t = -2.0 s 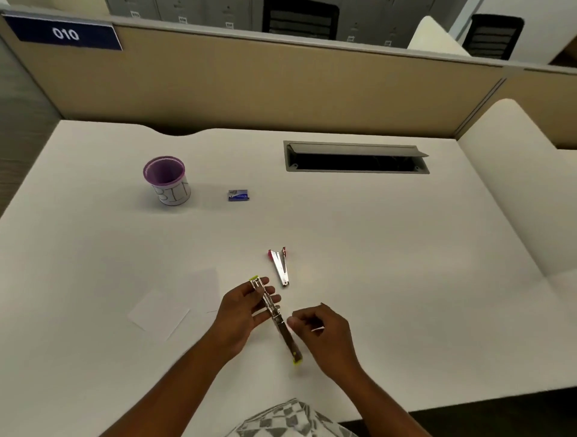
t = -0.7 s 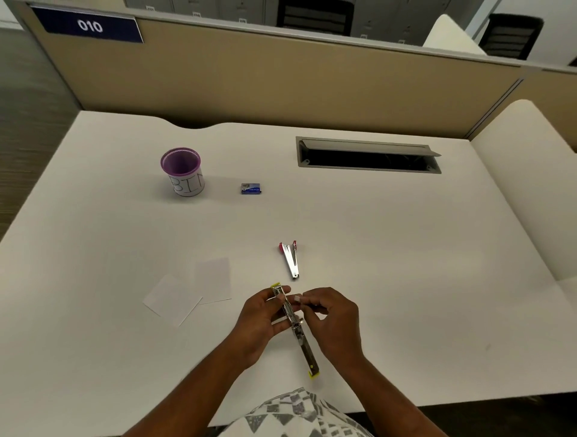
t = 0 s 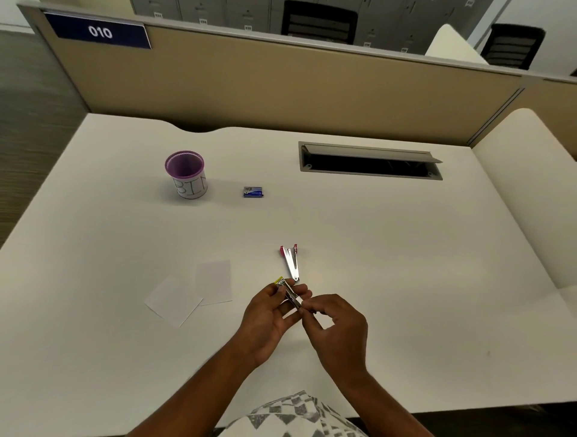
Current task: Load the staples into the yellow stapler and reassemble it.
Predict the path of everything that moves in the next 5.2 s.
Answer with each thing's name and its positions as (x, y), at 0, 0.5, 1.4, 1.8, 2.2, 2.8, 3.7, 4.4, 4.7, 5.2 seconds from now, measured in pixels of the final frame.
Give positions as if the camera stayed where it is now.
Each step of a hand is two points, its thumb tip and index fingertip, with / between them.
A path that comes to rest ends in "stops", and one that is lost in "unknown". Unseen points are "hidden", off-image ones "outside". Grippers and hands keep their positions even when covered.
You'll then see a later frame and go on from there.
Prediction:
yellow stapler: (297, 303) (299, 303) (312, 315) (305, 307) (295, 300) (294, 306) (296, 300) (300, 302) (311, 311) (308, 309)
left hand: (285, 287)/(296, 283) (289, 294)/(302, 288) (288, 314)/(297, 304) (281, 298)/(284, 287) (287, 291)/(286, 279) (274, 290)/(271, 270) (297, 306)/(297, 289) (300, 312)/(300, 290) (253, 305)/(252, 289) (207, 293)/(196, 262)
right hand: (305, 311)/(305, 304) (302, 316)/(301, 301) (314, 316)/(313, 310) (312, 319)/(308, 295) (318, 323)/(306, 296) (306, 325)/(312, 302) (295, 318)/(298, 301) (296, 317)/(303, 300) (305, 319)/(310, 309) (303, 318)/(310, 306)

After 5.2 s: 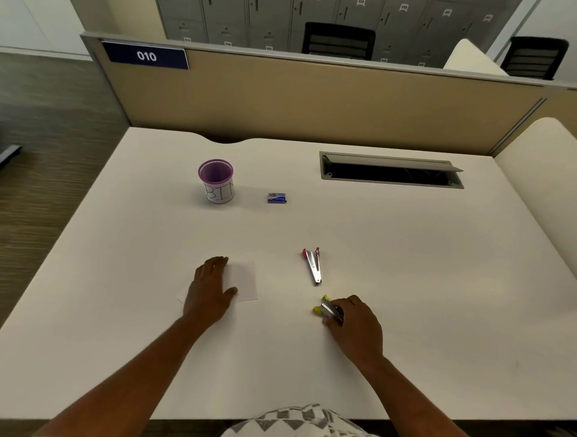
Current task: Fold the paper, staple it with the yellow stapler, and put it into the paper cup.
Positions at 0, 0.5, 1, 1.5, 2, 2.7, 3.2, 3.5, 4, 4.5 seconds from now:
small white paper: (241, 281) (248, 274) (292, 290) (311, 288) (319, 299) (320, 311) (322, 310) (324, 311) (319, 318) (299, 299)
left hand: (234, 291)/(224, 261) (239, 280)/(236, 273) (286, 289)/(284, 294) (301, 300)/(299, 291) (304, 299)/(302, 297) (307, 303)/(304, 295) (307, 305)/(305, 300) (309, 298)/(305, 292) (311, 285)/(314, 288) (284, 273)/(289, 275)
right hand: (325, 318)/(332, 307) (310, 313)/(320, 296) (302, 287)/(303, 270) (322, 291)/(319, 286) (327, 305)/(321, 303) (329, 301)/(325, 294) (331, 291)/(325, 294) (329, 286)/(327, 288) (316, 293)/(316, 293) (320, 311)/(321, 319)

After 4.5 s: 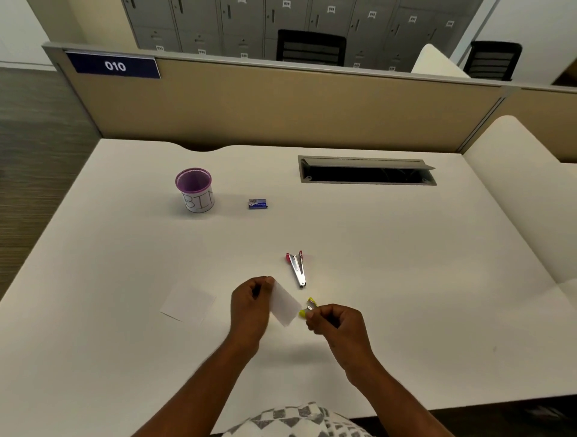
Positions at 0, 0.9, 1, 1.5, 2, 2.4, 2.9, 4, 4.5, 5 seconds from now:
yellow stapler: (309, 308) (309, 308) (309, 308) (314, 312) (314, 317) (302, 324) (301, 315) (312, 314) (327, 291) (328, 262)
small white paper: (283, 304) (292, 300) (292, 300) (284, 302) (283, 298) (292, 301) (296, 304) (286, 307) (284, 307) (283, 302)
left hand: (268, 278)/(273, 280) (289, 294)/(289, 293) (285, 296)/(284, 293) (272, 300)/(275, 298) (267, 294)/(269, 291) (276, 297)/(281, 293) (283, 302)/(284, 300) (281, 307)/(276, 303) (283, 309)/(276, 302) (279, 303)/(275, 297)
right hand: (306, 314)/(307, 321) (314, 314)/(308, 305) (316, 315)/(310, 297) (310, 324)/(318, 302) (314, 321)/(309, 314) (300, 322)/(297, 321) (301, 312)/(296, 314) (314, 314)/(306, 317) (324, 296)/(324, 292) (324, 268)/(329, 265)

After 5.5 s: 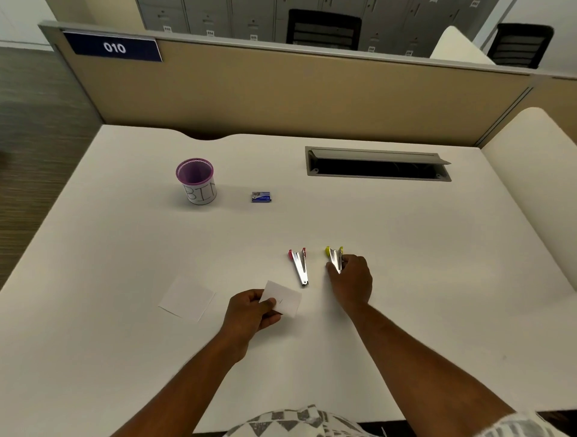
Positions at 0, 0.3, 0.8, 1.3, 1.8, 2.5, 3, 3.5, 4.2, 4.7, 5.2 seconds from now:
small white paper: (281, 299) (286, 296) (300, 288) (316, 291) (325, 290) (309, 284) (308, 286) (307, 289) (292, 271) (275, 224) (208, 166)
left hand: (273, 301)/(273, 294) (276, 296)/(277, 291) (289, 293)/(287, 286) (304, 293)/(302, 287) (309, 285)/(304, 286) (301, 285)/(299, 283) (300, 280)/(303, 288) (299, 283)/(303, 288) (281, 271)/(277, 268) (243, 237)/(241, 241) (217, 236)/(196, 215)
right hand: (330, 263)/(341, 261) (325, 268)/(324, 274) (308, 303)/(307, 297) (317, 296)/(312, 291) (327, 296)/(331, 293) (316, 288)/(314, 288) (320, 287)/(313, 288) (319, 288)/(314, 292) (306, 279)/(305, 273) (287, 228)/(285, 224) (219, 160)/(218, 158)

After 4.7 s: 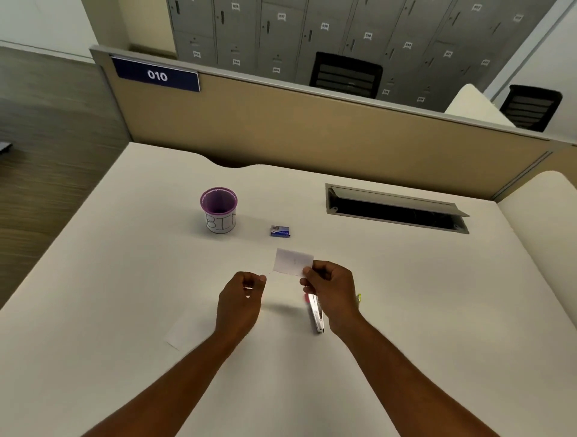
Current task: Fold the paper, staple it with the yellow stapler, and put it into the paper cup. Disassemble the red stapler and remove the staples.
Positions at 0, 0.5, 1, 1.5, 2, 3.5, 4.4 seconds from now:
red stapler: (315, 312) (315, 312) (315, 312) (315, 312) (311, 307) (318, 371) (326, 366)
small white paper: (293, 263) (230, 197) (220, 184) (215, 206) stops
left hand: (262, 276)/(258, 280) (231, 268)/(211, 244) (230, 268)/(211, 242) (229, 268)/(211, 243) (227, 273)/(210, 248) (307, 338)/(324, 338) (314, 330)/(330, 333)
right hand: (308, 271)/(306, 266) (244, 193)/(244, 191) (234, 173)/(231, 173) (247, 187)/(244, 184) (307, 283)/(313, 277) (326, 358)/(330, 346) (332, 346)/(330, 342)

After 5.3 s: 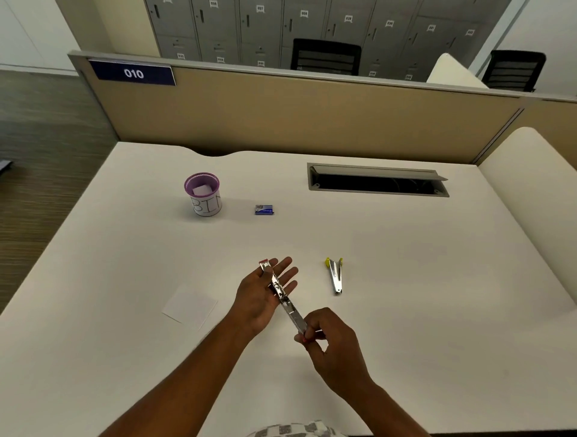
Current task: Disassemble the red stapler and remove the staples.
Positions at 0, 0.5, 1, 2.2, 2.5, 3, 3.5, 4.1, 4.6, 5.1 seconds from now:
red stapler: (283, 298) (288, 306) (290, 315) (295, 325) (297, 332) (292, 330) (292, 326) (284, 322) (298, 303) (296, 306)
left hand: (271, 266)/(280, 263) (280, 273)/(292, 268) (282, 278)/(298, 272) (293, 287)/(309, 288) (296, 292)/(315, 298) (289, 291)/(303, 289) (296, 289)/(312, 285) (284, 288)/(293, 282) stops
right hand: (305, 332)/(309, 333) (313, 308)/(313, 305) (292, 289)/(287, 277) (295, 303)/(298, 298) (297, 312)/(304, 312) (294, 324)/(299, 327) (306, 310)/(297, 311) (300, 314)/(290, 312) (307, 319)/(302, 308) (308, 320)/(302, 310)

